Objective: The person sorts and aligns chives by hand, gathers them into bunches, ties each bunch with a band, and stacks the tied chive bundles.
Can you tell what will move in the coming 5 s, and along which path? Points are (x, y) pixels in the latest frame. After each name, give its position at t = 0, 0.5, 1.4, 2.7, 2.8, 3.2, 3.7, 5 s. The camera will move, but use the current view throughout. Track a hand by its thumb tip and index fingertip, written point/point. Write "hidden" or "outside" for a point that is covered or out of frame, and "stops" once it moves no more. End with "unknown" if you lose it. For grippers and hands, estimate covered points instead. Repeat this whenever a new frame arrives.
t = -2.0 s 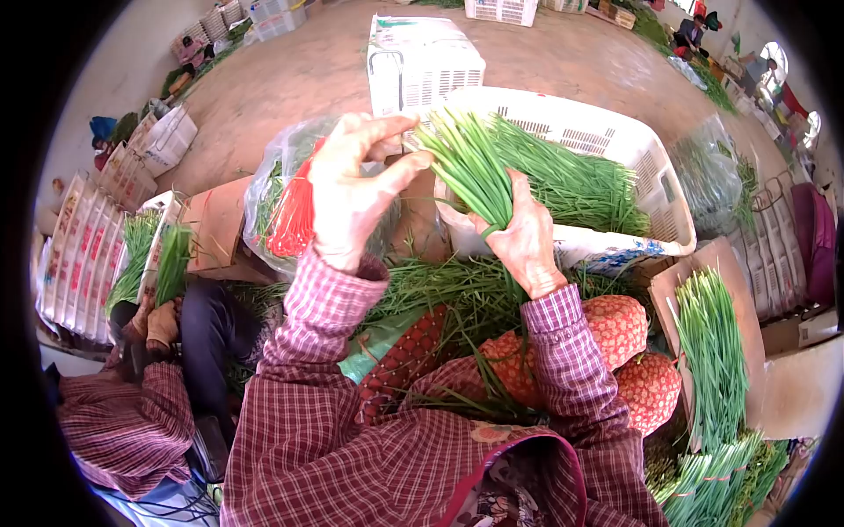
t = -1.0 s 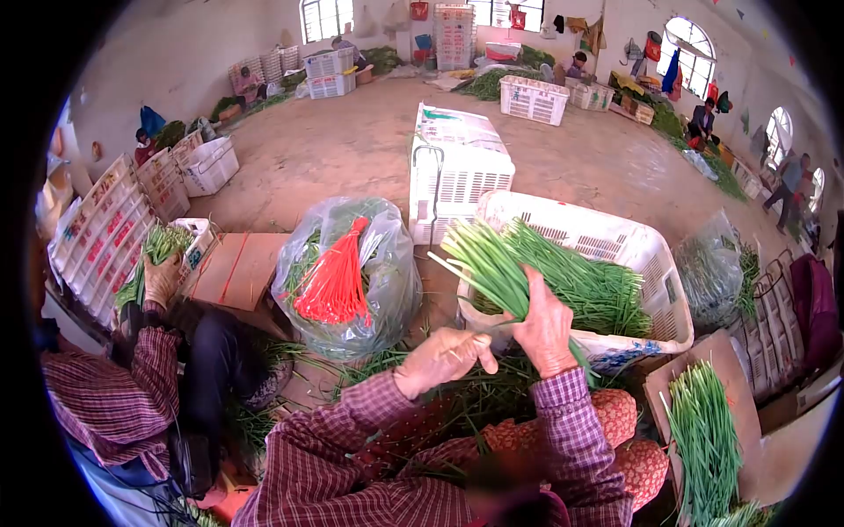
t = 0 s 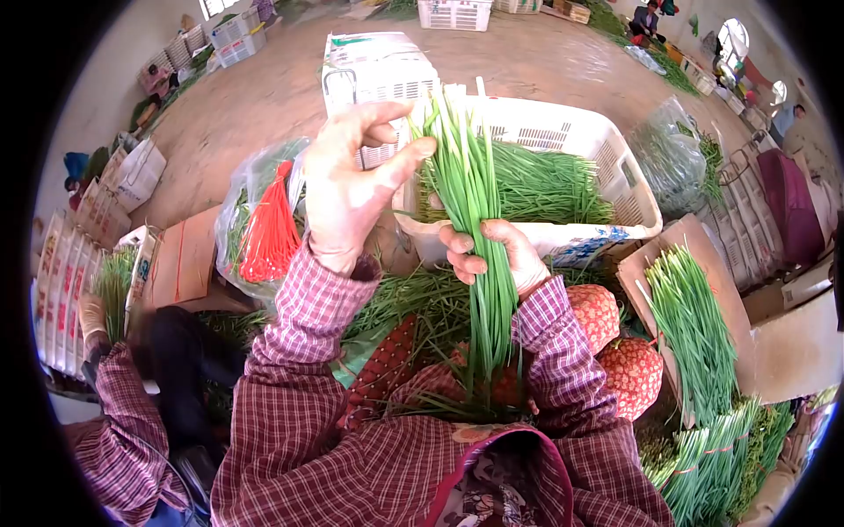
bunch of green chives: (480, 237) (467, 242) (413, 216) (415, 263) (421, 264) (415, 142) (725, 200) (706, 331)
left hand: (416, 146)/(402, 116) (322, 121)/(317, 125) (260, 147)/(257, 141) (338, 166)/(421, 112) (357, 157)/(418, 112) (408, 64)/(412, 46) (608, 3)/(634, 1) (660, 314)/(710, 274)
right hand: (483, 223)/(445, 216) (449, 244)/(431, 222) (394, 236)/(407, 192) (416, 233)/(379, 247) (422, 234)/(390, 239) (449, 182)/(515, 104) (724, 204)/(740, 188) (682, 316)/(714, 285)

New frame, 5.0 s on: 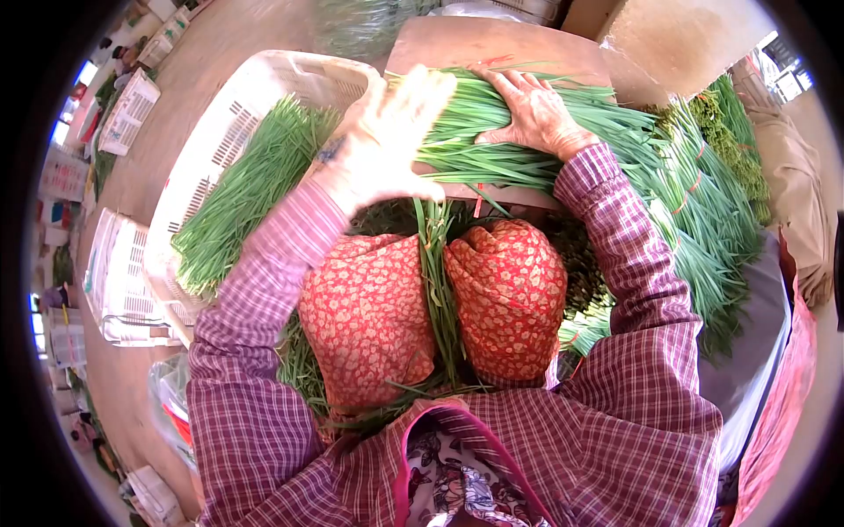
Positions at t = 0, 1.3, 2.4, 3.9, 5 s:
bunch of green chives: (525, 129) (544, 127) (557, 125) (538, 117) (537, 118)
red tie band: (479, 200) (479, 200) (519, 134) (487, 106) (486, 106)
left hand: (441, 184)/(445, 77) (463, 146)/(480, 74) (474, 132)/(489, 70) (448, 142)/(443, 125) (299, 193)/(299, 177)
right hand: (478, 142)/(482, 68) (623, 128)/(625, 120) (513, 105)/(511, 102) (494, 68)/(494, 67) (492, 75)/(495, 74)

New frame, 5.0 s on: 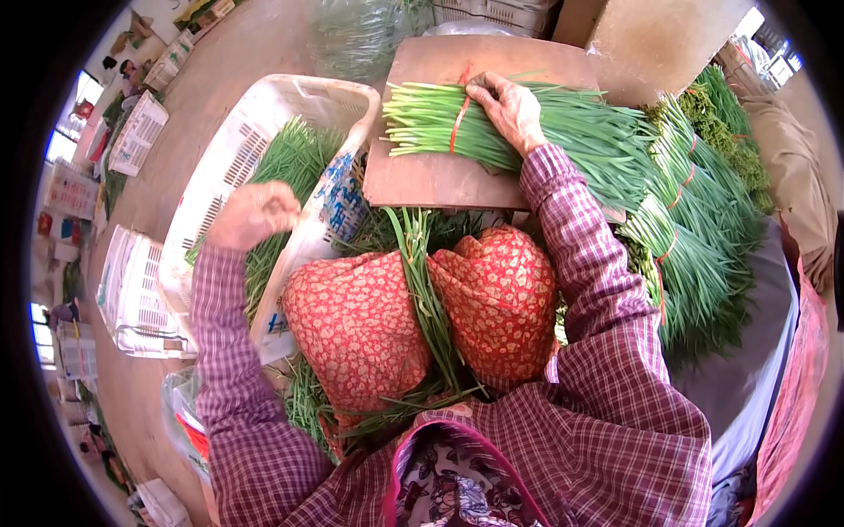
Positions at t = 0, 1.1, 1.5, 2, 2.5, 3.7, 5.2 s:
bunch of green chives: (517, 126) (520, 130) (524, 126) (533, 166) (524, 174) (518, 177) (520, 150)
red tie band: (459, 119) (462, 142) (455, 139) (478, 184) (481, 186) (482, 193) (470, 156)
left hand: (296, 209)/(297, 195) (467, 88)/(458, 80) (473, 83)/(461, 79) (476, 134)/(469, 138) (475, 143)/(472, 142) (486, 201)/(484, 158) (483, 106)/(473, 97)
right hand: (469, 89)/(474, 87) (464, 104)/(468, 101) (466, 101)/(470, 99) (479, 145)/(484, 140) (479, 152)/(501, 129) (477, 163)/(492, 130) (481, 66)/(479, 71)

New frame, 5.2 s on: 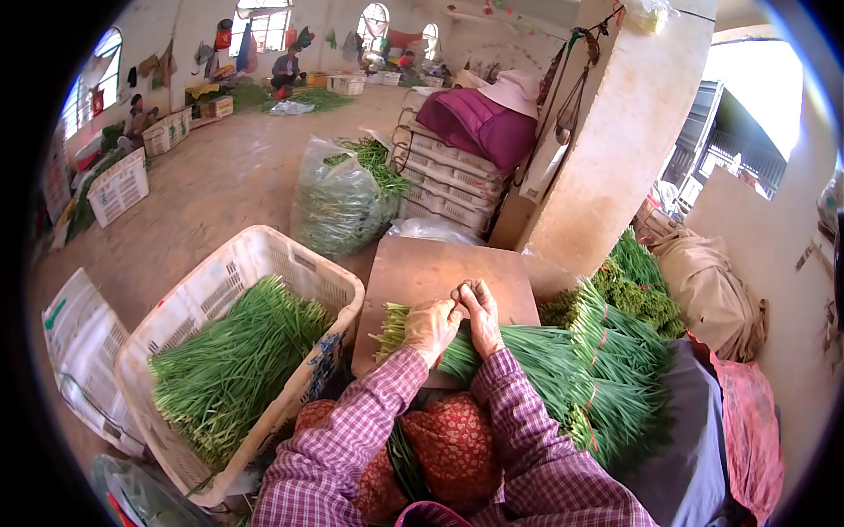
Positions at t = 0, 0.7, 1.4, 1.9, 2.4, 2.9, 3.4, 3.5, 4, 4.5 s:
bunch of green chives: (485, 348) (469, 346) (473, 338) (397, 325) (452, 274) (468, 269) (498, 277) (507, 278) (502, 320) (509, 333)
red tie band: (444, 350) (461, 306) (454, 330) (409, 345) (442, 331) (483, 301) (470, 298) (481, 292) (479, 323) (465, 337)
left hand: (462, 316)/(452, 307) (454, 316)/(447, 319) (369, 357)/(388, 363) (348, 281)/(371, 268) (450, 302)/(430, 254) (478, 308)/(469, 291) (523, 280)/(508, 248) (531, 272)/(516, 248) (434, 354)/(454, 287) (436, 374)/(445, 305)
right hand: (465, 287)/(462, 290) (463, 300)/(467, 297) (471, 292)/(466, 297) (459, 318)/(450, 324) (481, 290)/(476, 292) (505, 270)/(500, 270) (512, 297)/(506, 295) (520, 306)/(516, 305) (482, 293)/(478, 300) (475, 286)/(471, 289)

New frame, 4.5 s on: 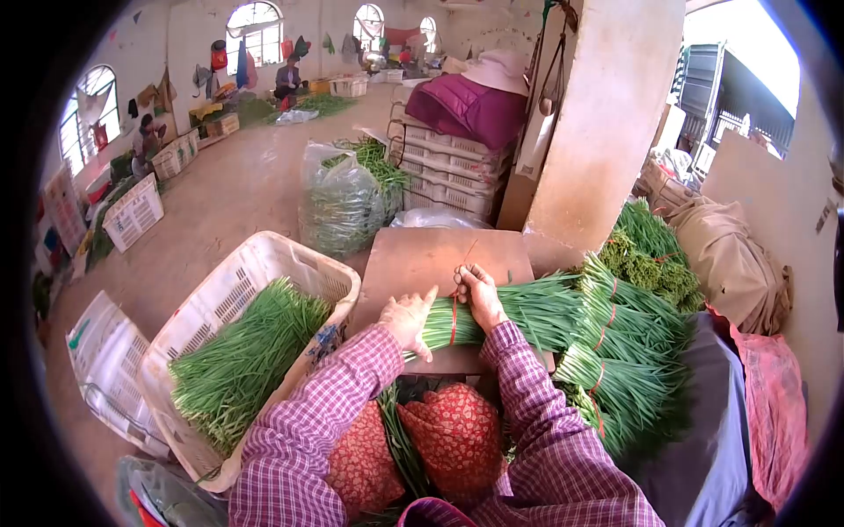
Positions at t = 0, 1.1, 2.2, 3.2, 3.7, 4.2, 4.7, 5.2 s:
bunch of green chives: (498, 314) (499, 318) (496, 324) (361, 330) (347, 388) (368, 377) (377, 379) (388, 357)
red tie band: (454, 320) (450, 319) (447, 326) (377, 422) (356, 459) (379, 445) (387, 436) (400, 393)
left hand: (426, 359)/(432, 289) (443, 351)/(437, 307) (443, 346)/(442, 301) (376, 386)/(372, 331) (340, 419)/(353, 388) (374, 415)/(380, 374) (359, 396)/(382, 376) (361, 309)/(362, 307)
right hand: (461, 268)/(457, 272) (458, 272)/(453, 276) (441, 367)/(439, 361) (348, 307)/(393, 256) (465, 173)/(478, 166) (369, 286)/(372, 269) (475, 253)/(485, 229) (404, 423)/(410, 365)

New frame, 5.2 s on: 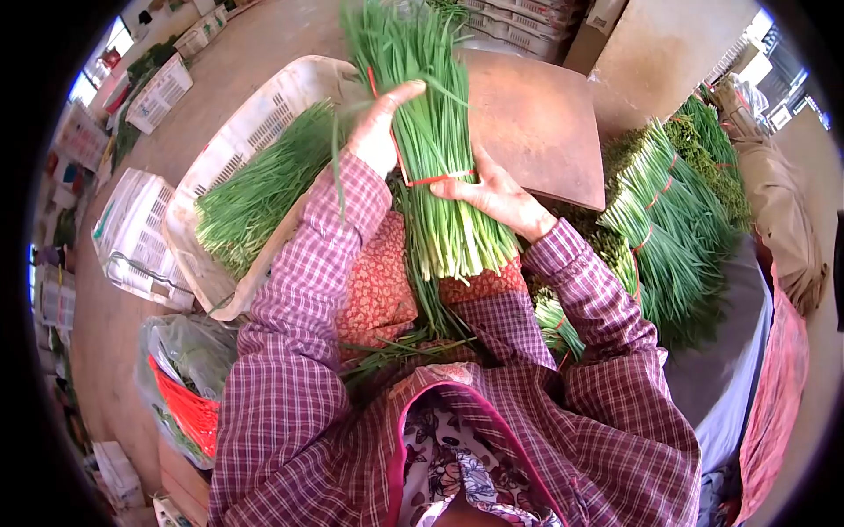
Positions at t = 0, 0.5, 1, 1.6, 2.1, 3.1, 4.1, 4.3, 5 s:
bunch of green chives: (430, 134) (488, 130) (368, 155) (385, 166) (366, 174) (333, 155) (313, 154) (310, 151) (406, 131)
red tie band: (438, 178) (495, 129) (393, 188) (421, 244) (388, 239) (375, 211) (350, 221) (354, 214) (415, 260)
left hand: (407, 85)/(408, 90) (263, 122)/(295, 124) (305, 163)/(394, 125) (377, 195)/(398, 169) (326, 189)/(369, 167) (330, 169)/(348, 140) (326, 172)/(345, 155) (323, 172)/(344, 152) (433, 211)/(420, 158)
right hand: (439, 199)/(454, 147) (525, 150)/(485, 148) (439, 180)/(407, 193) (359, 123)/(393, 88) (485, 33)/(497, 27) (343, 156)/(351, 129) (351, 207)/(356, 196) (364, 237)/(364, 238) (432, 193)/(431, 141)

